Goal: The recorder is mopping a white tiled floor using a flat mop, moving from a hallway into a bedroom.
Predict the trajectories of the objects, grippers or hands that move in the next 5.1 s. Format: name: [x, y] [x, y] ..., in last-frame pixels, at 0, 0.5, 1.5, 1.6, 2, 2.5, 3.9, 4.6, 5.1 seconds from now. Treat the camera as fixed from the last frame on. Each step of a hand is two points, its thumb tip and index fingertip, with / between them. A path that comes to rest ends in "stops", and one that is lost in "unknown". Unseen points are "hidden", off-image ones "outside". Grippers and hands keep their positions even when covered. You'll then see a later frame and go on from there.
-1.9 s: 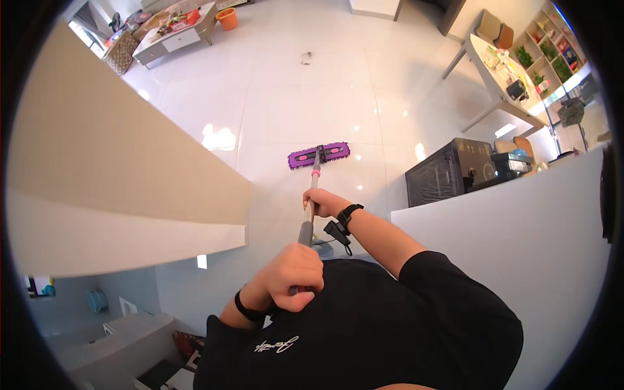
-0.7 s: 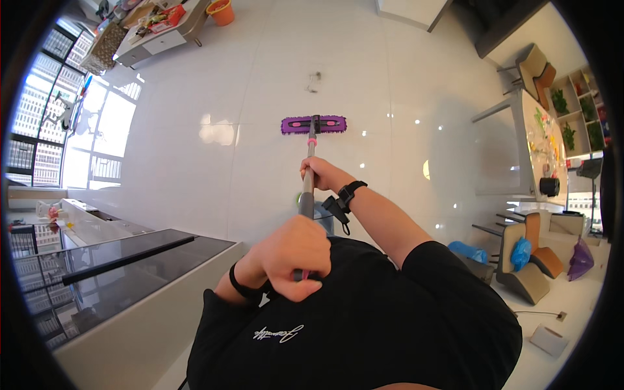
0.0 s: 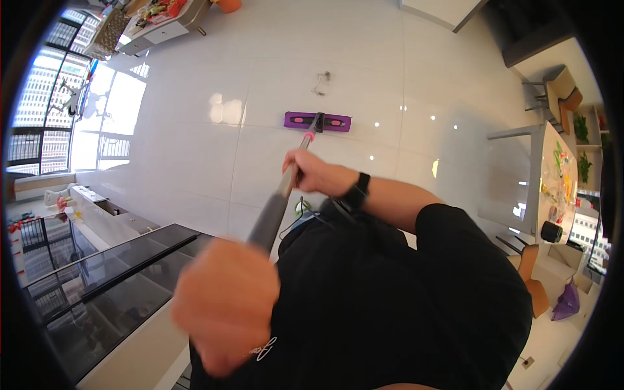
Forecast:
purple flat mop with gray handle: [305, 144] [392, 70] outside outside outside outside outside outside outside
left hand: [253, 360]/[250, 328] [388, 241]/[367, 220] [359, 385]/[355, 382] [361, 388]/[356, 385] outside outside outside outside outside
right hand: [281, 160]/[287, 163] [325, 141]/[324, 145] outside outside outside outside outside outside outside

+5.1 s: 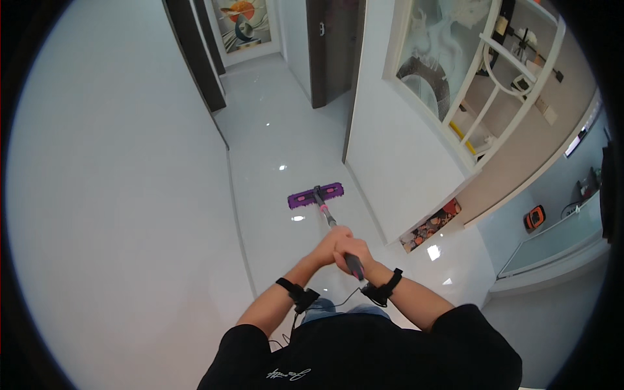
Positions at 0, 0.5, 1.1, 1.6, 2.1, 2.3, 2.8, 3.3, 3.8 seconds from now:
purple flat mop with gray handle: [328, 215] [322, 109] [288, 71] [284, 45] [320, 36] [324, 31] [322, 19] [312, 3] [330, 1]
left hand: [346, 253]/[348, 245] [312, 122]/[309, 132] [250, 77]/[250, 85] [263, 45]/[256, 49] [295, 36]/[289, 38] [301, 28]/[295, 30] [303, 15]/[300, 17] [300, 4]/[297, 9] outside/[305, 1]
right hand: [332, 260]/[337, 258] [295, 145]/[300, 143] [258, 103]/[260, 101] [264, 65]/[267, 65] [295, 48]/[298, 49] [301, 44]/[303, 44] [307, 32]/[310, 33] [326, 19]/[326, 19] outside

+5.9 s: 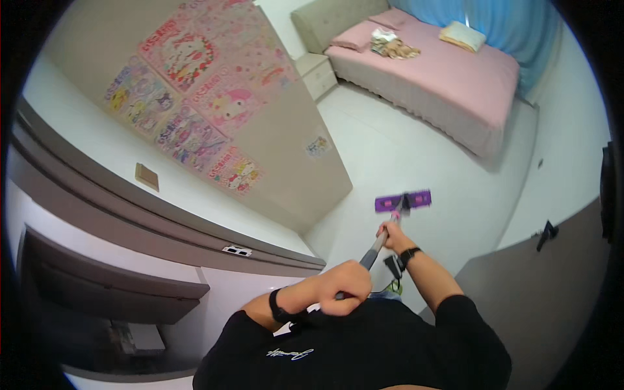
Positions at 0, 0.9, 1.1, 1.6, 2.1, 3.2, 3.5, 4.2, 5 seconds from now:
purple flat mop with gray handle: [395, 218] [328, 121] [325, 114] [340, 84] [392, 47] [330, 51] [312, 44] [302, 40] [349, 55]
left hand: [356, 304]/[349, 298] [320, 106]/[320, 110] [308, 96]/[309, 100] [327, 54]/[323, 60] [412, 20]/[408, 23] [319, 23]/[315, 25] [317, 25]/[311, 26] [315, 25]/[313, 28] [357, 32]/[364, 37]
right hand: [378, 228]/[379, 229] [354, 147]/[359, 147] [350, 141]/[354, 141] [356, 115]/[356, 114] [396, 75]/[396, 75] [336, 77]/[338, 76] [319, 73]/[320, 71] [308, 61]/[308, 61] [356, 88]/[356, 90]

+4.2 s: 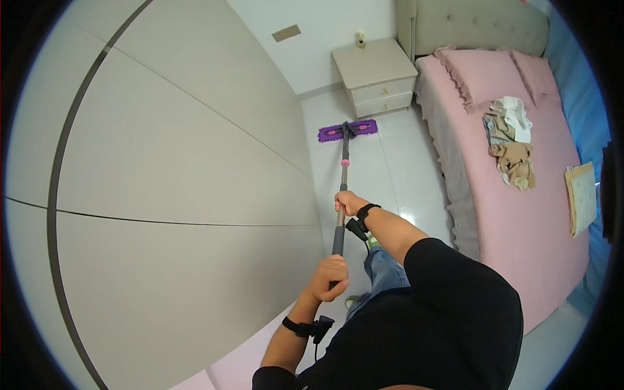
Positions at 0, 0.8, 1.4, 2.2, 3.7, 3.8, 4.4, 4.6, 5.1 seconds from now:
purple flat mop with gray handle: [344, 175] [322, 374] [351, 351] [464, 192] [432, 293] [415, 273] [386, 256] [399, 316] outside
left hand: [347, 283]/[336, 283] outside outside [490, 283]/[482, 287] outside outside [407, 349]/[407, 356] outside outside
right hand: [334, 200]/[334, 200] [312, 363]/[311, 362] [341, 336]/[341, 334] [438, 208]/[438, 208] [403, 306]/[404, 308] [395, 291]/[396, 293] [375, 266]/[375, 268] [389, 317]/[389, 318] outside

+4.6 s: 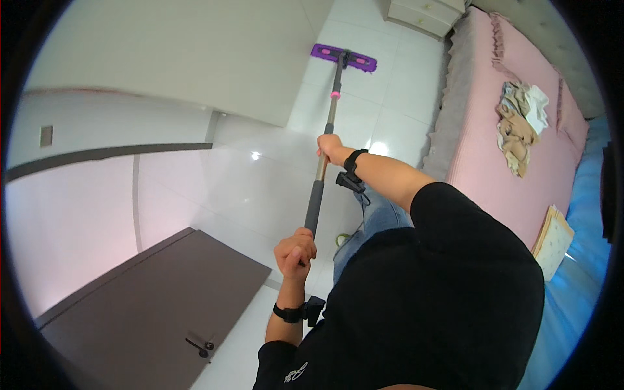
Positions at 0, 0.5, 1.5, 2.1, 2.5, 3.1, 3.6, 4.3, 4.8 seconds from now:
purple flat mop with gray handle: [332, 110] [284, 306] [433, 232] [450, 202] [401, 275] [344, 348] [355, 316] [380, 280] [306, 331]
left hand: [300, 250]/[302, 263] outside [390, 379]/[386, 378] [434, 308]/[425, 316] [366, 372]/[359, 369] outside outside [328, 358]/[326, 361] [245, 385]/[246, 382]
right hand: [318, 142]/[317, 145] [266, 312]/[268, 311] [378, 245]/[376, 243] [412, 201]/[409, 202] [369, 265]/[368, 267] [325, 331]/[323, 331] [318, 312]/[322, 310] [352, 269]/[352, 268] [289, 303]/[291, 303]

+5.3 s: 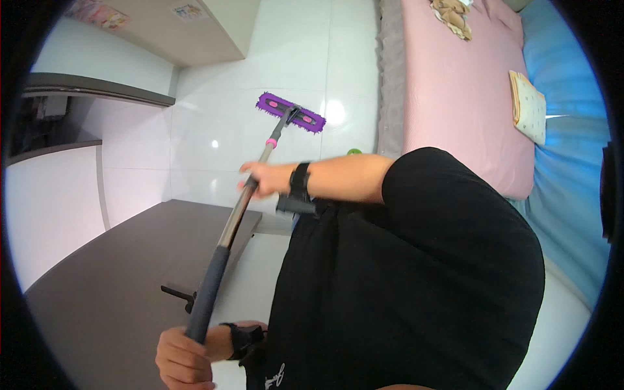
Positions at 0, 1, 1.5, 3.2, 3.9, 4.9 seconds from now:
purple flat mop with gray handle: [263, 159] [336, 123] [232, 43] [259, 68] [291, 104] [264, 63]
left hand: outside/[210, 385] [183, 249]/[186, 249] [60, 151]/[71, 161] [47, 114]/[61, 154] [105, 217]/[124, 240] [49, 128]/[61, 165]
right hand: [239, 175]/[242, 183] [318, 141]/[315, 141] [232, 89]/[231, 90] [222, 99]/[225, 101] [267, 136]/[269, 136] [231, 90]/[229, 92]

